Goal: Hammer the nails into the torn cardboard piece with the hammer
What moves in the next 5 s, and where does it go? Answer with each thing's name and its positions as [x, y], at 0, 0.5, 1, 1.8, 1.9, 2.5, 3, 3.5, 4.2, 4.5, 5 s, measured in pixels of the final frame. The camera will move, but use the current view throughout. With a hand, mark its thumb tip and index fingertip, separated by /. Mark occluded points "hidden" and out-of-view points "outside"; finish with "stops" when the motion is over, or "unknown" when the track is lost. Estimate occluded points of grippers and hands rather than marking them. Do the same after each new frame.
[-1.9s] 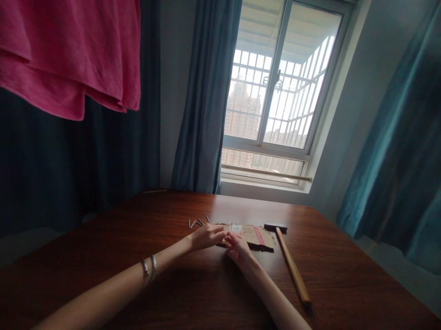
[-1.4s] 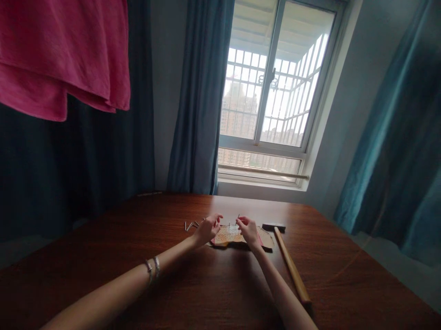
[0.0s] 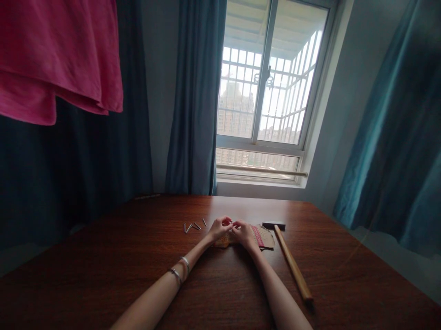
hammer with wooden handle: [287, 254] [287, 254] [287, 254] [285, 240] [281, 238] [249, 238] [248, 239] stops
right hand: [232, 227]/[230, 227] [233, 228]/[230, 228] [284, 239]/[284, 236] [289, 255]/[289, 261] [285, 254]/[285, 260] [261, 257]/[260, 265] stops

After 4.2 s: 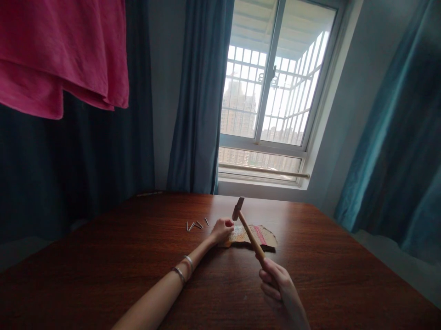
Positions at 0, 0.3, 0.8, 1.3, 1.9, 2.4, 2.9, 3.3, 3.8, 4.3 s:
hammer with wooden handle: [252, 238] [251, 239] [251, 240] [252, 241] [252, 241] [293, 252] [301, 258] stops
right hand: [264, 260]/[264, 268] [265, 260]/[263, 268] [264, 260]/[262, 267] [264, 259]/[263, 268] [265, 260]/[264, 268] [296, 274]/[298, 267] [308, 281]/[311, 274] [308, 282]/[312, 276] [311, 286]/[312, 278] [312, 289]/[314, 279]

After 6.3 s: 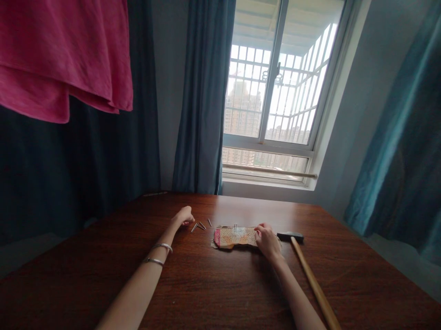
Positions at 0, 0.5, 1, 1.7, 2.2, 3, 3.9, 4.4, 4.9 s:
hammer with wooden handle: [308, 273] [308, 273] [308, 273] [308, 273] [308, 273] [308, 273] [308, 273] [304, 268] [302, 260]
metal nail: [193, 223] [233, 215] [244, 222] [241, 218] [239, 227] stops
left hand: [194, 222]/[191, 222] [233, 212]/[233, 214] [244, 221]/[244, 223] [235, 211]/[235, 214] unknown
right hand: [257, 232]/[254, 231] [247, 227]/[243, 225] [245, 226]/[243, 225] [241, 220]/[240, 220] [240, 225]/[237, 225] [241, 228]/[237, 229] [303, 253]/[302, 248] [310, 285]/[314, 293] [308, 279]/[310, 289]

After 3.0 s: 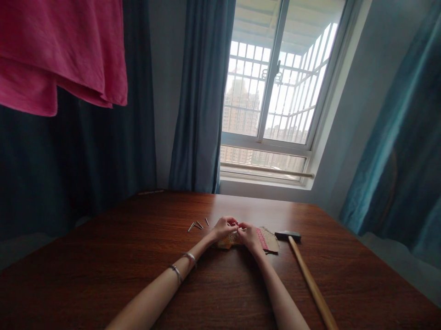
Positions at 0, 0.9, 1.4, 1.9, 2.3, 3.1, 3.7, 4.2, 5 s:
hammer with wooden handle: [305, 272] [305, 272] [302, 268] [301, 261] [260, 242] [256, 245] stops
right hand: [239, 228]/[235, 229] [301, 253]/[300, 248] [307, 285]/[311, 292] [306, 279]/[308, 289] [273, 258]/[267, 262] [260, 248]/[254, 253] stops

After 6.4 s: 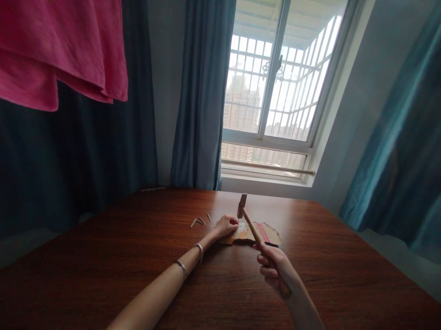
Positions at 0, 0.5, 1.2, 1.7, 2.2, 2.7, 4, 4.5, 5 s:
hammer with wooden handle: [258, 240] [257, 240] [258, 239] [271, 243] [309, 263] [306, 264] [304, 266] [306, 269] [306, 269]
left hand: [238, 226]/[238, 226] [237, 226]/[238, 226] [238, 226]/[238, 227] [237, 226]/[238, 227] [237, 226]/[238, 227] [237, 226]/[238, 226] [237, 225]/[238, 226] [230, 224]/[233, 222] [194, 225]/[191, 221]
right hand: [261, 242]/[256, 247] [260, 242]/[255, 247] [260, 242]/[255, 247] [273, 251]/[271, 255] [307, 277]/[308, 271] [306, 280]/[309, 271] [308, 286]/[307, 283] [271, 236]/[272, 227] [259, 225]/[258, 224]

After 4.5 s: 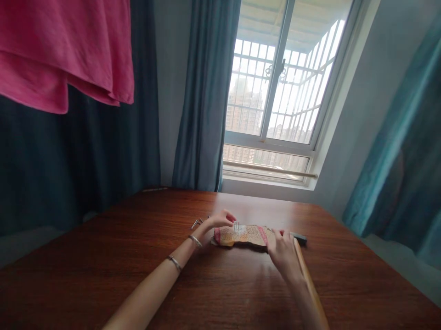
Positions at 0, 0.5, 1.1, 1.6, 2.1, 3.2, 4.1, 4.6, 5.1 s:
hammer with wooden handle: [306, 272] [306, 272] [306, 272] [306, 272] [306, 272] [306, 272] [306, 272] [305, 273] [297, 259]
metal nail: [194, 225] [194, 225] [196, 220] [244, 219] [247, 224] [242, 224] stops
left hand: [230, 226]/[233, 225] [195, 226]/[192, 222] [200, 218]/[196, 218] [243, 221]/[243, 222] [245, 221]/[245, 222] [241, 222]/[241, 219] [242, 224]/[242, 224] stops
right hand: [271, 240]/[273, 230] [260, 228]/[258, 227] [259, 229]/[255, 229] [250, 223]/[246, 222] [251, 222]/[248, 223] [243, 223]/[240, 224] [248, 224]/[247, 222] [301, 277]/[310, 281] [297, 263]/[296, 270]

